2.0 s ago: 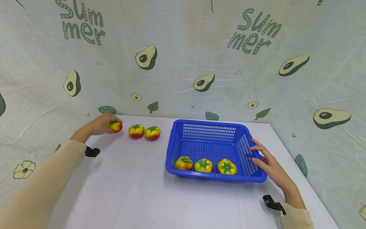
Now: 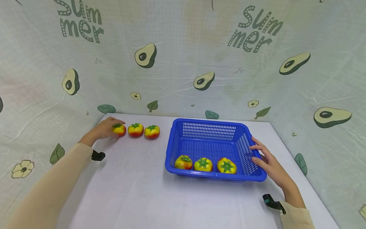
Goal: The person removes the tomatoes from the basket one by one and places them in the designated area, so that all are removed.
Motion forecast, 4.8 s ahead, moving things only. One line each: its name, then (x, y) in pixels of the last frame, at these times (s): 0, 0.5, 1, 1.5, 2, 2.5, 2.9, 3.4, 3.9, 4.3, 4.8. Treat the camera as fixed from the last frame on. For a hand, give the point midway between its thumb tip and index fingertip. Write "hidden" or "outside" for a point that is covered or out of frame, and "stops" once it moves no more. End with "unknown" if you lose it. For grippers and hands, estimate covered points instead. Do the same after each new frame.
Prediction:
left hand: (119, 130) (121, 128) (131, 126) (154, 129) (177, 139) (188, 155) (189, 164) (187, 169) (187, 170) (187, 170) (187, 163)

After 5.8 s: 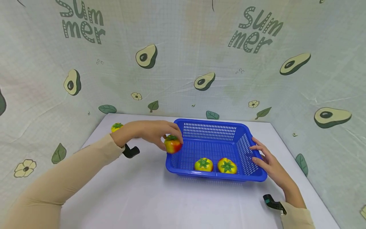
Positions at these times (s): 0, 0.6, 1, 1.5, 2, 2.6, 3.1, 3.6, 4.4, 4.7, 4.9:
yellow-red tomato: (173, 144) (162, 141) (155, 141) (149, 142) (148, 146) stops
left hand: (175, 150) (162, 145) (155, 145) (149, 146) (149, 151) (150, 154) (149, 153) (148, 153) (147, 153) (149, 150) (151, 148)

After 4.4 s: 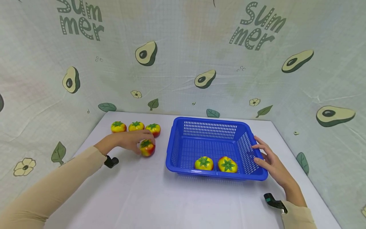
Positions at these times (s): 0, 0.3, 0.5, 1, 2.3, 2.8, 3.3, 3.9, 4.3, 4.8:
yellow-red tomato: (204, 164) (204, 164) (204, 164) (204, 164) (204, 164) (204, 164) (204, 164) (205, 164) (205, 162) (198, 156)
left hand: (147, 151) (148, 149) (150, 147) (165, 143) (202, 165) (204, 168) (207, 169) (208, 171) (209, 168) (201, 162)

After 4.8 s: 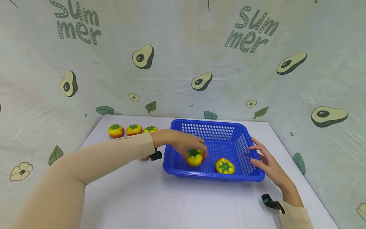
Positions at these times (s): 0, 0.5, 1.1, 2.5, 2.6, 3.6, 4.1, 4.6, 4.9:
yellow-red tomato: (195, 157) (183, 146) (160, 138) (127, 143) (126, 145) stops
left hand: (198, 163) (186, 152) (163, 143) (128, 146) (127, 148) (127, 149) (127, 149) (128, 145) (136, 142)

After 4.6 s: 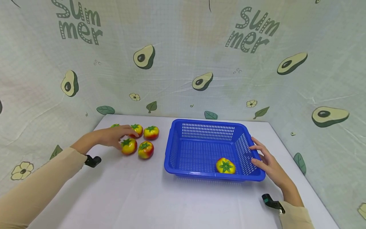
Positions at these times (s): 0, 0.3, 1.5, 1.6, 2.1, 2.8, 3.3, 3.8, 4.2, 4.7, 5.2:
yellow-red tomato: (226, 167) (226, 167) (226, 167) (226, 167) (226, 167) (226, 167) (226, 167) (227, 166) (226, 166) (222, 163) (211, 154)
left hand: (129, 145) (137, 142) (178, 138) (183, 138) (209, 143) (230, 156) (233, 166) (232, 172) (231, 173) (227, 167) (214, 159)

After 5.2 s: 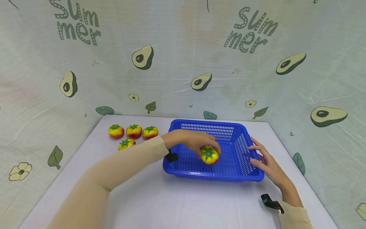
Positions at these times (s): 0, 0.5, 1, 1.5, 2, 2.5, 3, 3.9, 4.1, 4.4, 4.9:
yellow-red tomato: (209, 155) (194, 146) (178, 141) (163, 137) (147, 136) (126, 136) (113, 138) (106, 145) stops
left hand: (212, 159) (197, 150) (180, 145) (164, 141) (147, 139) (126, 139) (112, 140) (106, 147) stops

